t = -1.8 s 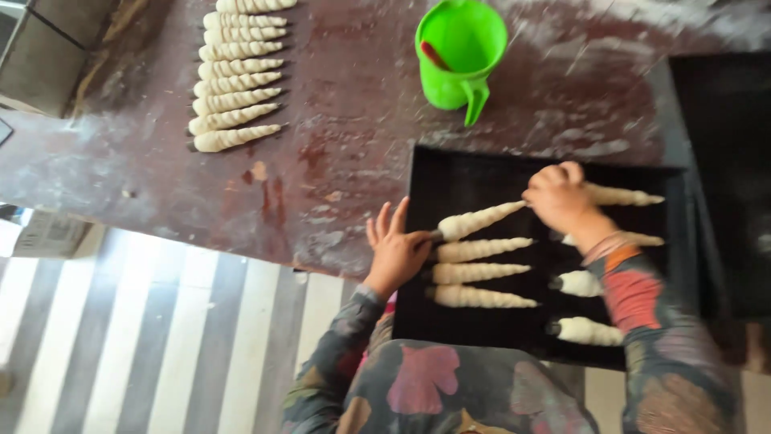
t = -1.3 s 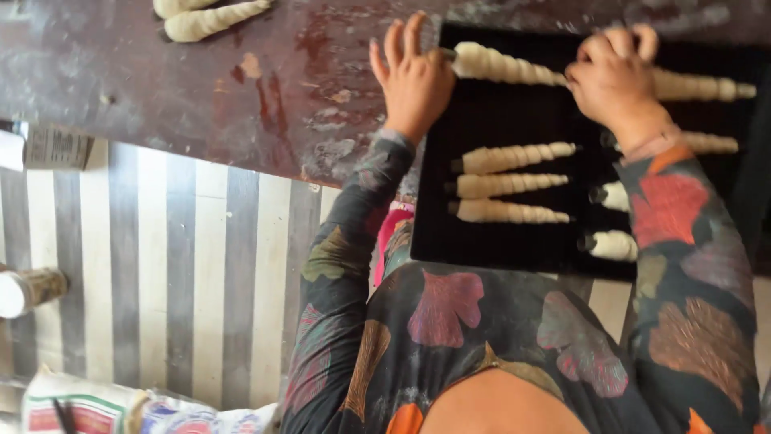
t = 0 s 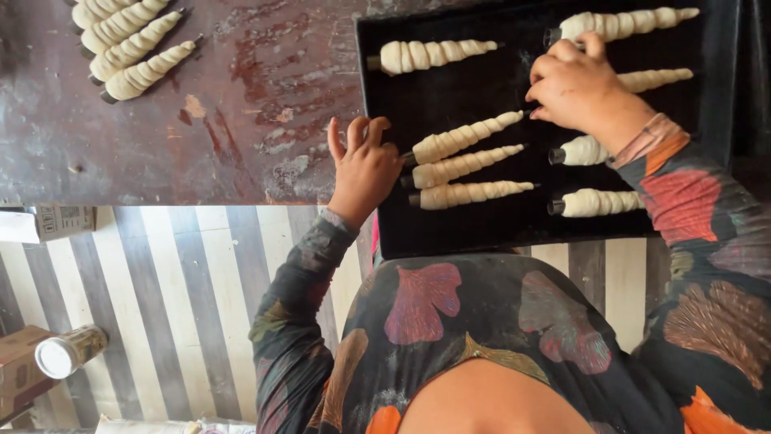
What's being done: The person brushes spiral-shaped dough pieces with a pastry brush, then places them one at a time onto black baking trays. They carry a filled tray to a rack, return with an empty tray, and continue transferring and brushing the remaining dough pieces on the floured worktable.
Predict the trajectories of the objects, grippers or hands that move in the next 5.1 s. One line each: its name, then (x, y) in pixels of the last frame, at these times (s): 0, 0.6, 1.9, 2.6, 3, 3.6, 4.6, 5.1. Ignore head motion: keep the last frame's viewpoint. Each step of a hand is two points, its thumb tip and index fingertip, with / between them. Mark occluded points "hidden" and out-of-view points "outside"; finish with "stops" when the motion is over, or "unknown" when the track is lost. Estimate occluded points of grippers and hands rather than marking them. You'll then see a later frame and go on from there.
spiral dough cone: (464, 136) (462, 126) (471, 110) stops
spiral dough cone: (464, 165) (464, 165) (464, 165) (464, 165) (464, 165) (464, 165) (472, 174) (474, 181)
spiral dough cone: (472, 193) (472, 193) (472, 193) (483, 181) (480, 210) (485, 211) (495, 246) (495, 246)
left hand: (402, 159)/(391, 160) (403, 152)/(397, 150) (410, 159)/(402, 158) (420, 200)/(412, 196) (418, 220)/(412, 218) (415, 212)/(404, 221) (417, 203)/(410, 186) (409, 192)/(405, 185)
right hand: (535, 115)/(536, 103) (534, 107)/(540, 100) (544, 143)/(550, 126) (559, 174)/(566, 177) (551, 212)/(560, 212) (557, 212)/(560, 214) (539, 152)/(545, 152) (536, 174)/(541, 173)

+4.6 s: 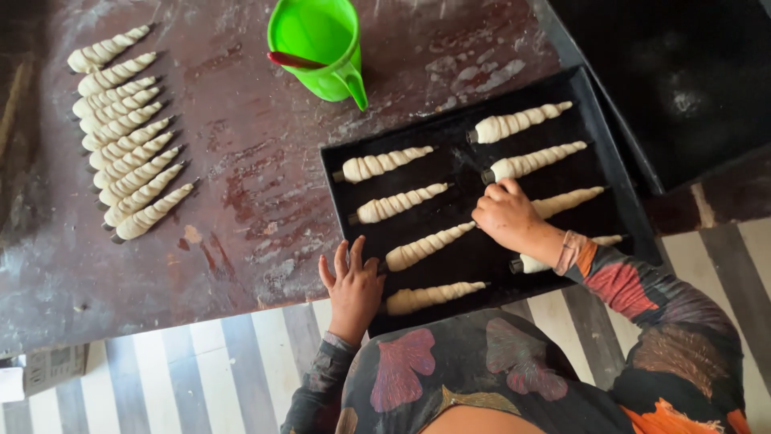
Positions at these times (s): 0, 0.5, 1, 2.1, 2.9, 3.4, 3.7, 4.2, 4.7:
spiral dough cone: (428, 246) (426, 254) (438, 233) stops
black baking tray with dough cones: (488, 199) (488, 199) (488, 199) (488, 199) (521, 173) (512, 190) (500, 188) (483, 184) (467, 180)
empty black baking tray: (675, 78) (675, 78) (675, 78) (642, 24) hidden hidden hidden outside (243, 318)
left hand: (382, 277)/(374, 262) (373, 268)/(369, 262) (382, 271)/(361, 239) (393, 256)/(380, 235) (400, 228)/(384, 204) (403, 229)/(369, 209) (322, 322)/(232, 331) outside (189, 412)/(185, 415)
right hand: (481, 221)/(487, 220) (483, 240)/(487, 238) (533, 206)/(537, 191) (636, 58)/(650, 57) unknown

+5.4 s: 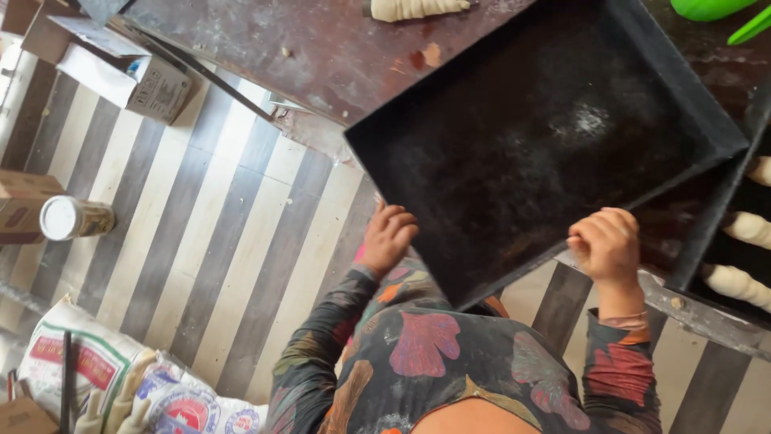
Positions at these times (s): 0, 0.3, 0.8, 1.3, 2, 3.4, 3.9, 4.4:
empty black baking tray: (542, 145) (503, 129) (408, 115) stops
red-handled pastry brush: outside outside outside outside outside (479, 53) (507, 52) (500, 13)
left hand: (410, 232)/(414, 227) (394, 244)/(403, 234) (278, 194)/(282, 184) (248, 174)/(250, 163) (243, 166)/(239, 152) (237, 144)/(233, 130) stops
right hand: (563, 229)/(575, 232) (564, 201)/(581, 197) (550, 48)/(555, 42) outside outside (466, 37)/(463, 48) (524, 36)/(515, 44) outside

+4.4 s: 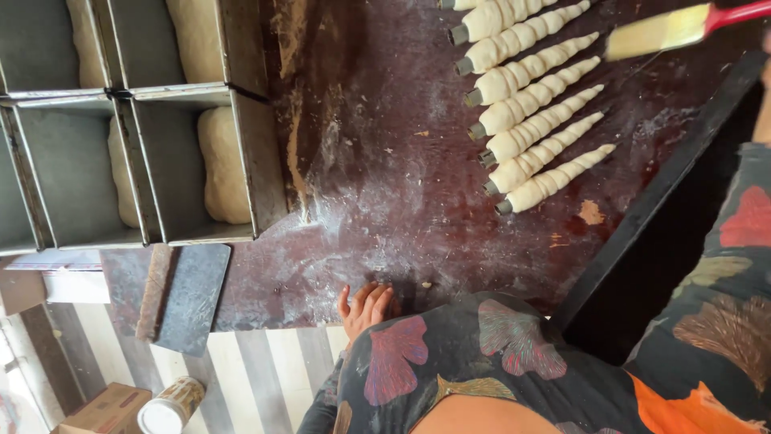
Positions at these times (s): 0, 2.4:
red-handled pastry brush: (696, 23) (651, 7)
left hand: (390, 300)/(386, 289) (370, 298)/(365, 284)
right hand: (640, 2)/(636, 11) outside

